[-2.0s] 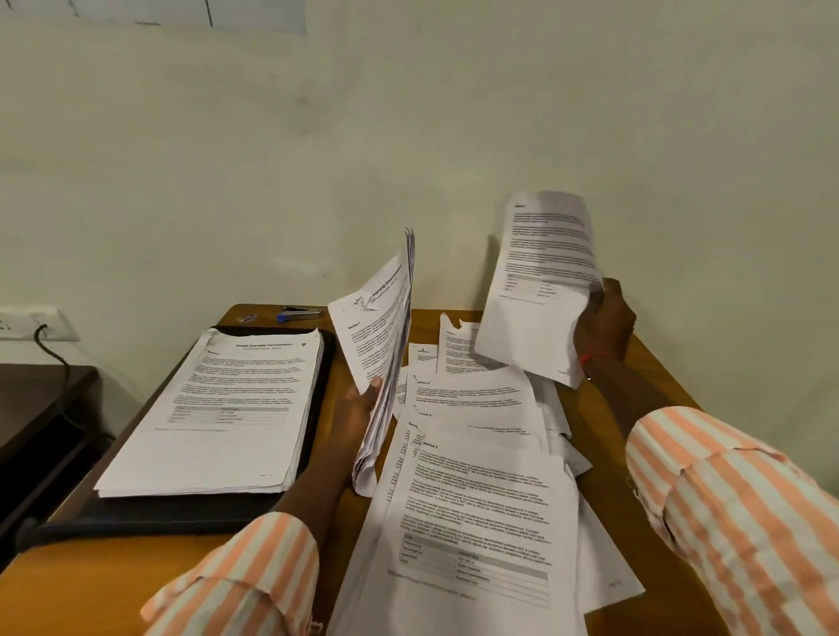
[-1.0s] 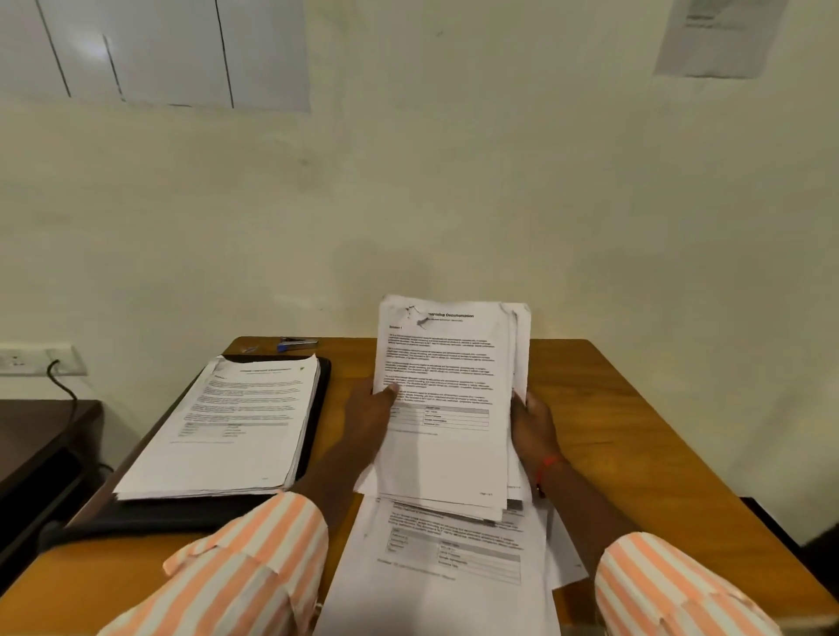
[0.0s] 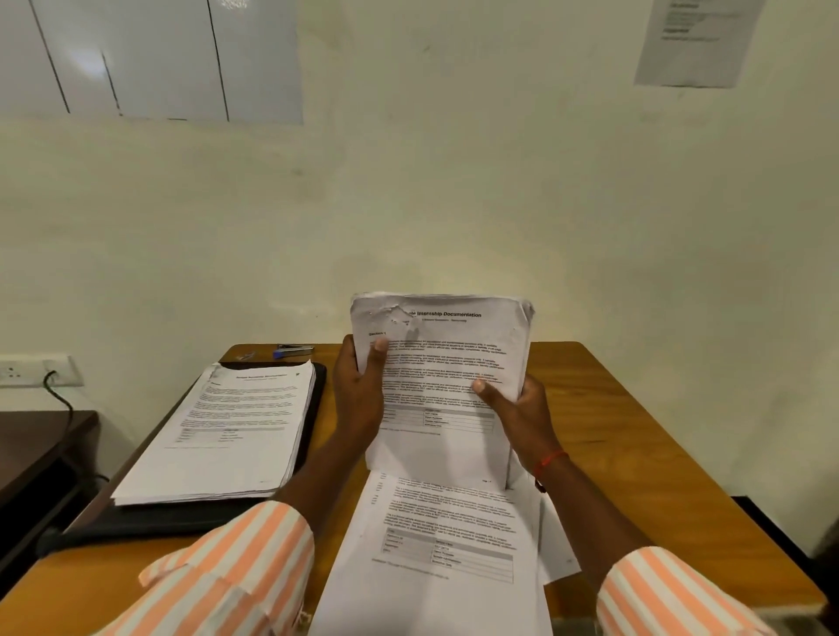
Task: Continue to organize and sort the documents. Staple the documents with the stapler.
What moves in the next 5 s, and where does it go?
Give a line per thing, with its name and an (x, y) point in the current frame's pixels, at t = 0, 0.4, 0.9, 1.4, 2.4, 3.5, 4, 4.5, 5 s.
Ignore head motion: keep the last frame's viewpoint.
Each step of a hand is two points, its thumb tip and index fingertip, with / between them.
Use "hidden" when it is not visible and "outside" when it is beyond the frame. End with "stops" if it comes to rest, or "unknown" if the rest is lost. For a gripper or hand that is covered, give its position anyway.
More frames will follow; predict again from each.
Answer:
bundle of printed documents: (440, 391) (439, 386) (440, 384) (422, 394) (349, 447) (342, 457) (348, 449) (346, 453) (341, 452)
small blue stapler: (292, 351) (292, 351) (292, 351) (292, 351) (292, 351) (293, 342) (289, 357) (288, 359) (333, 348)
left hand: (379, 338)/(379, 337) (378, 351)/(381, 354) (381, 373)/(390, 366) (364, 339)/(371, 350) (293, 367)/(298, 384) (281, 385)/(289, 405) (281, 378)/(289, 395) (275, 373)/(284, 391) (264, 373)/(271, 394)
right hand: (476, 383)/(482, 364) (472, 395)/(476, 377) (470, 415)/(474, 399) (461, 422)/(460, 403) (393, 384)/(399, 384) (306, 350)/(309, 341) (304, 361)/(296, 354) (286, 382)/(292, 374) (340, 371)/(347, 366)

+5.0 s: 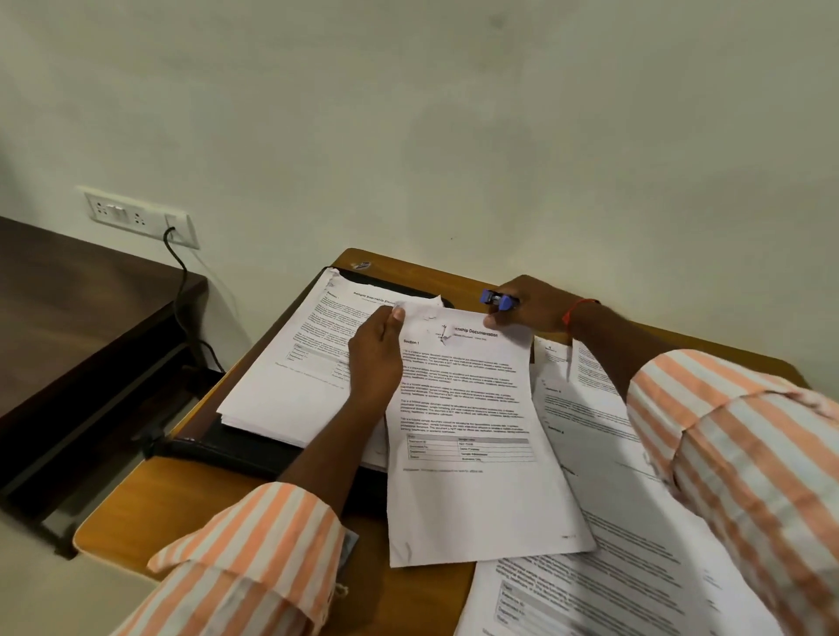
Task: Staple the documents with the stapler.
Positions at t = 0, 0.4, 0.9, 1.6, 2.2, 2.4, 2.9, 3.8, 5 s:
bundle of printed documents: (472, 430) (473, 433) (481, 438) (486, 439) (488, 439) (488, 442) (488, 442) (481, 439) (354, 353)
small blue stapler: (499, 300) (520, 308) (426, 292) (424, 314) (426, 317) (431, 318) (441, 281) (410, 276) (410, 276)
left hand: (400, 306)/(404, 334) (404, 308)/(412, 333) (403, 308)/(411, 330) (402, 313)/(400, 327) (407, 315)/(403, 326) (410, 314)/(405, 326) (410, 324)/(399, 316) (410, 329)/(400, 319) (278, 344)/(278, 332)
right hand: (484, 324)/(498, 321) (501, 326)/(515, 325) (413, 311)/(426, 296) (414, 338)/(422, 309) (415, 338)/(431, 316) (422, 343)/(434, 316) (447, 294)/(449, 287) (460, 293)/(459, 287) (401, 383)/(415, 357)

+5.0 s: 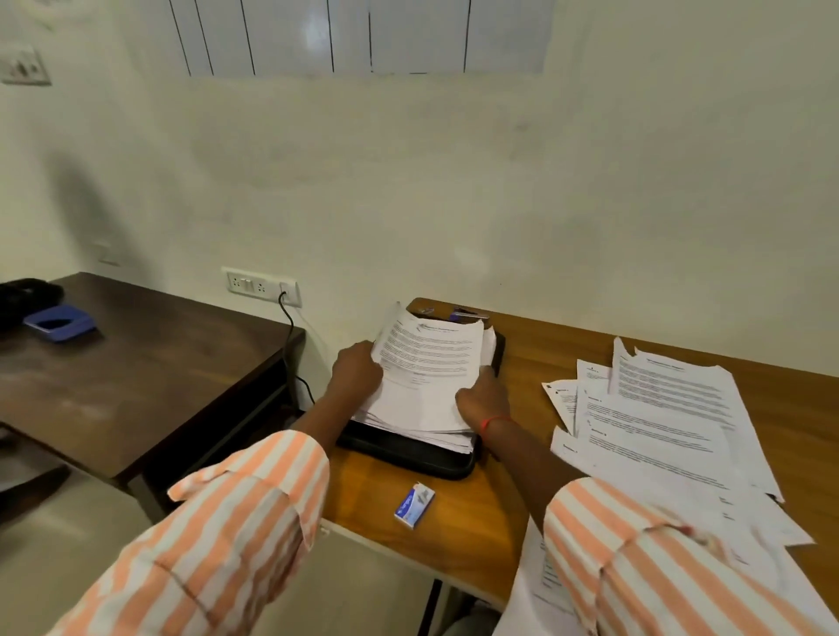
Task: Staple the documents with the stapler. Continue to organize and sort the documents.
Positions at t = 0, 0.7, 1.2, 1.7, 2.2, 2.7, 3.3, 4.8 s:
printed title sheet with torn top edge: (688, 404) (688, 404) (688, 404) (688, 404) (688, 404) (688, 404) (688, 404) (785, 303)
pile of loose printed papers: (642, 472) (615, 555) (628, 567) (662, 501) (654, 493) (653, 491) (666, 502) (665, 490)
left hand: (372, 363)/(371, 355) (567, 434)/(542, 431) (586, 462)/(577, 446) (588, 408)/(572, 390) (583, 409)/(572, 397) (573, 404)/(570, 408) (563, 396)/(568, 403) (584, 411)/(570, 391)
right hand: (463, 390)/(473, 372) (598, 413)/(605, 412) (673, 442)/(680, 451) (679, 463)/(724, 461) (685, 451)/(729, 461) (697, 453)/(724, 460) (715, 457)/(720, 473) outside

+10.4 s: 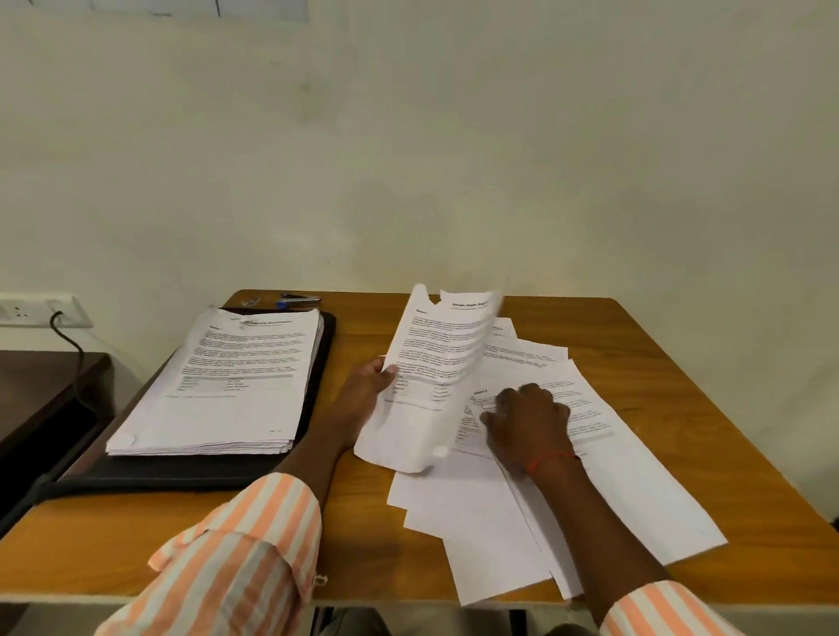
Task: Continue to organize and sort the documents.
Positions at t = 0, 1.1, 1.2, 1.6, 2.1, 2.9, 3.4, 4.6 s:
printed title sheet with torn top edge: (429, 378) (434, 362) (433, 363) (435, 363) (430, 363) (431, 368) (405, 337) (379, 359)
printed paper sheet: (496, 557) (496, 557) (496, 557) (479, 560) (538, 470) (532, 521) (509, 428) (453, 403)
pile of loose printed papers: (551, 459) (535, 453) (535, 453) (535, 453) (540, 401) (546, 438) stops
left hand: (397, 368)/(407, 365) (380, 361)/(387, 359) (379, 362)/(386, 359) (378, 362)/(384, 361) (376, 361)/(382, 361) (375, 365)/(381, 363) (373, 364)/(385, 362) (382, 358)/(387, 357)
right hand: (491, 410)/(500, 403) (475, 534)/(481, 508) (464, 572)/(466, 513) (462, 577)/(456, 517) (484, 456)/(479, 440) (500, 551)/(506, 525) (582, 317)/(580, 324) (423, 463)/(423, 443)

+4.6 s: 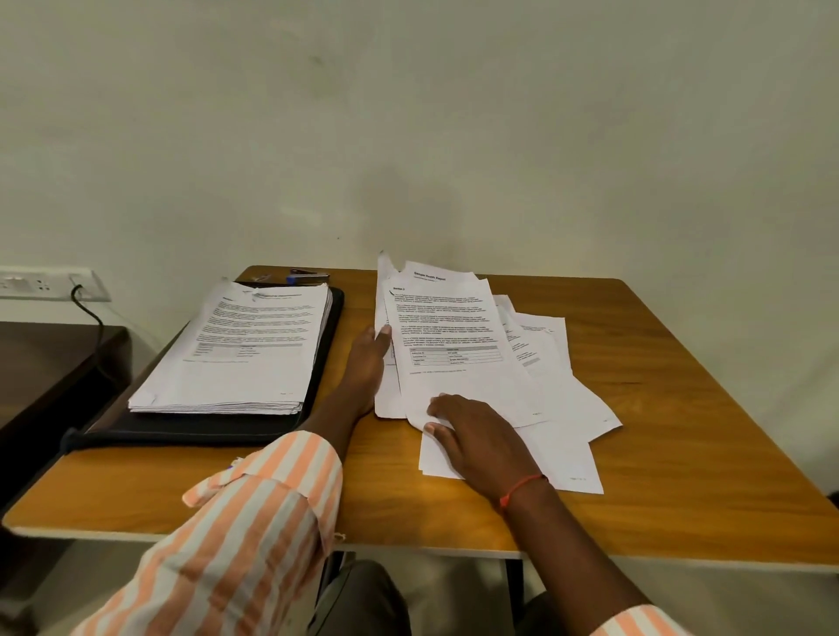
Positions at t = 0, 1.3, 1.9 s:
printed title sheet with torn top edge: (388, 328) (438, 334) (456, 341)
printed paper sheet: (459, 361) (515, 319) (530, 308)
left hand: (391, 327)/(396, 327) (399, 330)/(397, 320) (410, 335)/(412, 327)
right hand: (430, 423)/(429, 406) (541, 352)/(540, 343) (544, 344)/(533, 338)

